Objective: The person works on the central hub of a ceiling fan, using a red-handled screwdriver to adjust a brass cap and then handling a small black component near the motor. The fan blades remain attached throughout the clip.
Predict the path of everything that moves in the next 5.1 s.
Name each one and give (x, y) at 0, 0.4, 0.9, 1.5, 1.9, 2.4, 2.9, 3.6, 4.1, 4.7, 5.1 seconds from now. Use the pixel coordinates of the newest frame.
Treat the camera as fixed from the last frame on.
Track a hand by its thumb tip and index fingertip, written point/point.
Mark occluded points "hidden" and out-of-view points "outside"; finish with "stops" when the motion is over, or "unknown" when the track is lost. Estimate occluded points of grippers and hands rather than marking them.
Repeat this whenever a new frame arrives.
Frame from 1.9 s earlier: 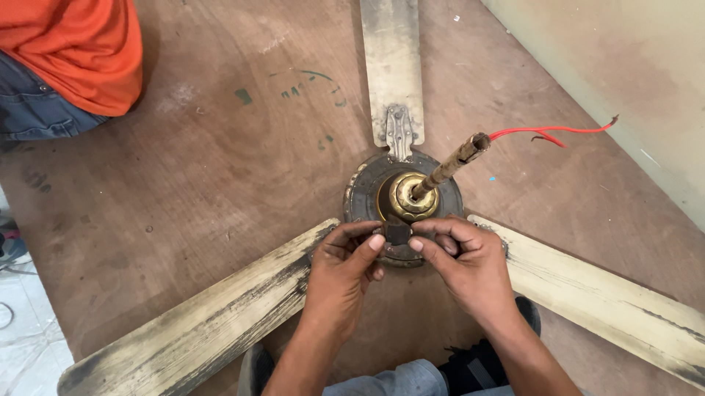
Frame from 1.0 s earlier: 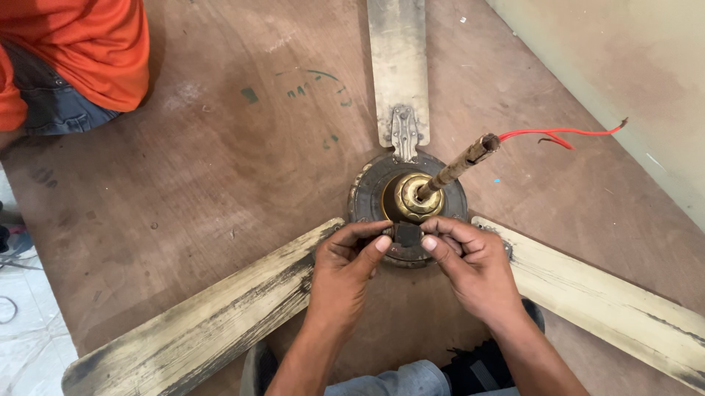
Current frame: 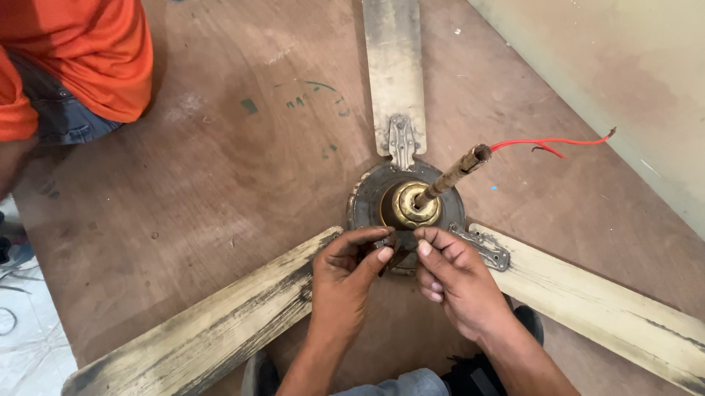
metal shackle bracket with black rubber roller: (403, 246) (398, 259) (393, 263) (392, 254) (393, 254) (391, 262) stops
left hand: (389, 252)/(385, 230) (396, 256)/(392, 240) (391, 250)/(392, 234) (388, 249)/(392, 237) (392, 251)/(393, 241) (395, 259)/(394, 246) (397, 261)/(395, 248) (396, 257)/(395, 244) (394, 257)/(397, 242) (389, 251)/(389, 239) (393, 253)/(388, 225)
right hand: (423, 244)/(411, 240) (420, 243)/(403, 247) (420, 243)/(413, 240) (404, 262)/(404, 238) (406, 261)/(404, 239) (412, 258)/(407, 241) (411, 261)/(409, 245) (409, 259)/(409, 244) (408, 258)/(404, 236) (391, 299)/(396, 234) (392, 301)/(398, 238)

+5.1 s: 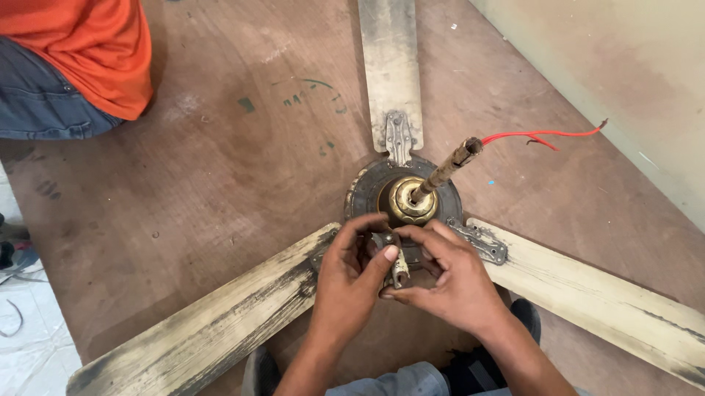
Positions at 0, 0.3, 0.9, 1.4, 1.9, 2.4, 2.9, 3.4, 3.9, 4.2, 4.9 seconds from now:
metal shackle bracket with black rubber roller: (394, 261) (406, 252) (398, 242) (413, 230) (416, 231) (505, 197) (523, 196) (542, 125) (518, 129) (495, 137) (506, 141)
rusty fan downrod with red wires: (446, 169) (446, 169) (446, 169) (446, 169) (446, 169) (446, 169) (451, 172) (451, 157) (458, 154) (448, 161) (429, 162)
left hand: (393, 249)/(387, 221) (392, 246)/(406, 245) (394, 259)/(388, 222) (398, 263)/(396, 226) (395, 259)/(397, 232) (434, 199)/(416, 147) (451, 184)/(436, 164) (458, 185)/(442, 150) (456, 178)/(454, 151) (465, 181)/(455, 147) (463, 164)/(458, 132)
right hand: (393, 297)/(398, 234) (412, 254)/(399, 230) (396, 269)/(405, 262) (410, 245)/(402, 239) (412, 247)/(409, 235) (506, 207)/(493, 204) (532, 204)/(513, 200) (542, 140)/(534, 127) (515, 144)/(510, 131) (495, 152)/(494, 139) (499, 175)/(499, 147)

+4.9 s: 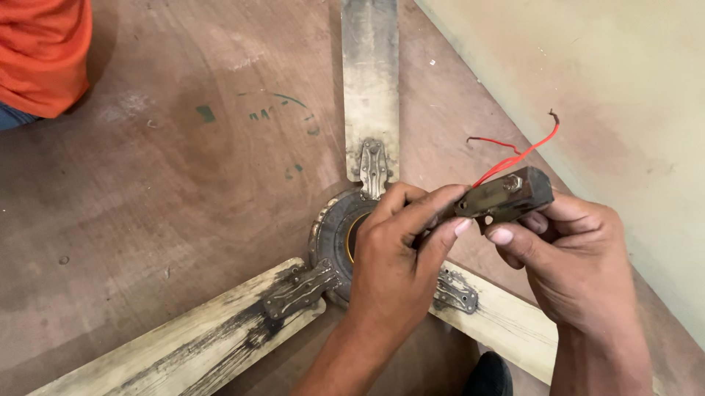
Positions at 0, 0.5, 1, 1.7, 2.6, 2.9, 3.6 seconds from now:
metal shackle bracket with black rubber roller: (504, 197) (495, 193) (489, 192) (483, 190) (490, 192) (492, 189) (489, 177)
rusty fan downrod with red wires: (432, 222) (434, 215) (432, 215) (434, 211) (433, 215) (434, 212) (440, 209)
left hand: (462, 222)/(460, 184) (387, 201)/(401, 143) (410, 188)/(405, 162) (416, 190)/(414, 177) (432, 198)/(427, 177) (435, 198)/(428, 183) (444, 198)/(446, 167)
right hand: (493, 234)/(495, 202) (477, 226)/(483, 204) (474, 222)/(481, 199) (467, 221)/(474, 196) (475, 220)/(485, 201) (476, 213)/(487, 199) (488, 210)/(491, 197)

